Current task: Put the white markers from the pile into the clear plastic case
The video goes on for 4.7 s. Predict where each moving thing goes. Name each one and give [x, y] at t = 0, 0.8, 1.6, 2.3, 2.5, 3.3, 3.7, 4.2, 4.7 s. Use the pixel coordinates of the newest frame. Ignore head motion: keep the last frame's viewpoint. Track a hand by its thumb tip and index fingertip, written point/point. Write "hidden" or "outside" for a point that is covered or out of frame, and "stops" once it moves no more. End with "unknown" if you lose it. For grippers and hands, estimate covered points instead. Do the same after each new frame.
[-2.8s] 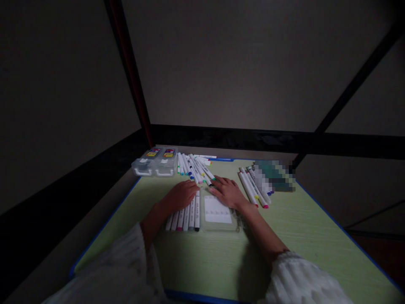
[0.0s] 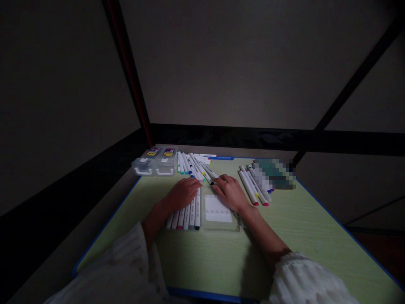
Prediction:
white marker with green ends: [210, 171] [208, 174] [205, 176] [204, 178] [202, 178] [205, 175] [210, 178] [219, 187] [223, 191]
left hand: [197, 191]/[202, 189] [198, 192]/[206, 178] [199, 192]/[208, 182] [197, 190]/[205, 189] [197, 190]/[204, 187] [201, 189]/[208, 185] [207, 194]/[214, 189] [215, 205]/[220, 200] [219, 210]/[225, 206]
right hand: [214, 186]/[213, 183] [210, 191]/[207, 185] [204, 198]/[201, 192] [203, 200]/[198, 195] [205, 200]/[197, 193] [216, 183]/[217, 179] [220, 177]/[222, 171] [223, 174]/[226, 168] [226, 173]/[228, 169]

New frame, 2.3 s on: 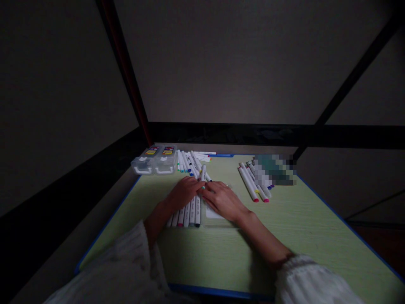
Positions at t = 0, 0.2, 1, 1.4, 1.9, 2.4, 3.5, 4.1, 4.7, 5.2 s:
white marker with green ends: [204, 176] [202, 176] [205, 173] [210, 176] [219, 184] [223, 189] [222, 192] stops
left hand: [197, 188]/[205, 187] [197, 188]/[204, 185] [201, 187]/[208, 183] [207, 191]/[214, 187] [215, 202]/[220, 197] [219, 207]/[225, 204] [212, 192]/[218, 184] [220, 202]/[221, 187] stops
right hand: [204, 197]/[198, 192] [205, 197]/[197, 190] [215, 181]/[217, 176] [220, 174]/[222, 168] [223, 172]/[226, 166] [226, 171]/[228, 167] [226, 172]/[228, 168] [224, 174]/[227, 167] [229, 170]/[229, 166] [225, 171]/[225, 165]

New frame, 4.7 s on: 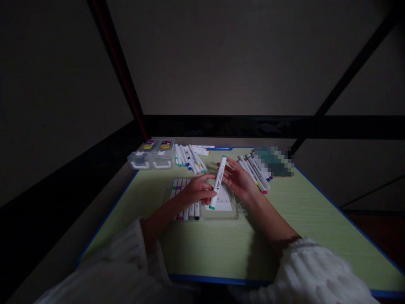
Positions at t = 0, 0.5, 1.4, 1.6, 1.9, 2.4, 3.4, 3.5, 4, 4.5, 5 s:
white marker with green ends: [218, 183] [219, 185] [218, 186] [216, 187] [214, 189] [213, 192] [208, 195] [208, 195] [208, 197] [207, 196] [214, 195]
left hand: [218, 195]/[219, 179] [218, 197]/[220, 181] [194, 170]/[196, 166] [197, 173]/[199, 171] [199, 175]/[199, 173] [201, 179]/[200, 177] [212, 189]/[203, 189] [212, 189]/[203, 189] [212, 189]/[203, 189] [209, 189]/[202, 189] [209, 191]/[202, 190]
right hand: [228, 162]/[227, 159] [223, 164]/[224, 158] [223, 166]/[224, 162] [220, 167]/[222, 162] [218, 169]/[220, 163] [215, 170]/[215, 165] [209, 173]/[209, 168] [209, 175]/[208, 169] [208, 176]/[204, 170] [207, 178]/[205, 172] [206, 180]/[203, 174]

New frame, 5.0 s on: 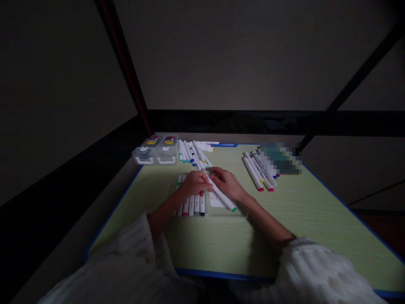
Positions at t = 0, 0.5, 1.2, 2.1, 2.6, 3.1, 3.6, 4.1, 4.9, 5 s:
white marker with green ends: [220, 192] [222, 192] [215, 195] [211, 193] stops

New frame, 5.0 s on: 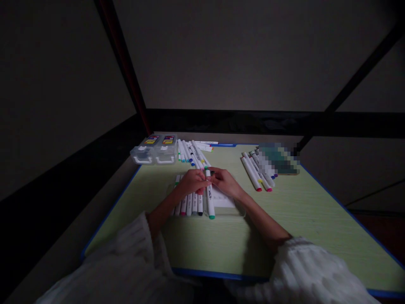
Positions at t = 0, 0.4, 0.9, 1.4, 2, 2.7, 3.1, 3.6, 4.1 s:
white marker with green ends: [209, 193] [210, 193] [210, 193] [218, 192] [221, 193] stops
open clear plastic case holding markers: [205, 195] [205, 195] [205, 195] [211, 195] [214, 196] stops
right hand: [207, 178]/[205, 170] [209, 177]/[206, 170] [211, 175]/[208, 172] [216, 173]/[211, 168] [224, 173]/[216, 168] [226, 202]/[238, 211] [221, 209]/[235, 215] [225, 205]/[234, 213] [227, 204]/[235, 212]

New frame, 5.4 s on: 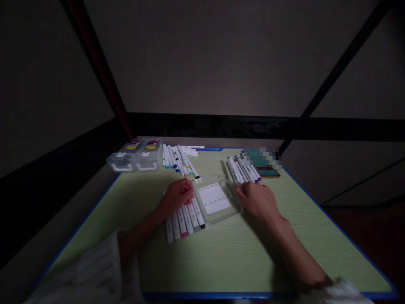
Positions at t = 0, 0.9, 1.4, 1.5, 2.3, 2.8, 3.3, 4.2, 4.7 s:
left hand: [195, 191]/[193, 192] [194, 192]/[193, 192] [193, 191]/[193, 193] [194, 191]/[193, 193] [194, 192]/[193, 193] [194, 191]/[193, 193] [194, 191]/[193, 193] [189, 181]/[189, 183] [192, 169]/[195, 168]
right hand: [237, 186]/[244, 197] [241, 187]/[249, 194] [240, 189]/[248, 196] [240, 189]/[249, 195] [241, 189]/[249, 195] [243, 185]/[248, 193] [227, 189]/[232, 198] [223, 192]/[228, 200] [224, 194]/[228, 201]

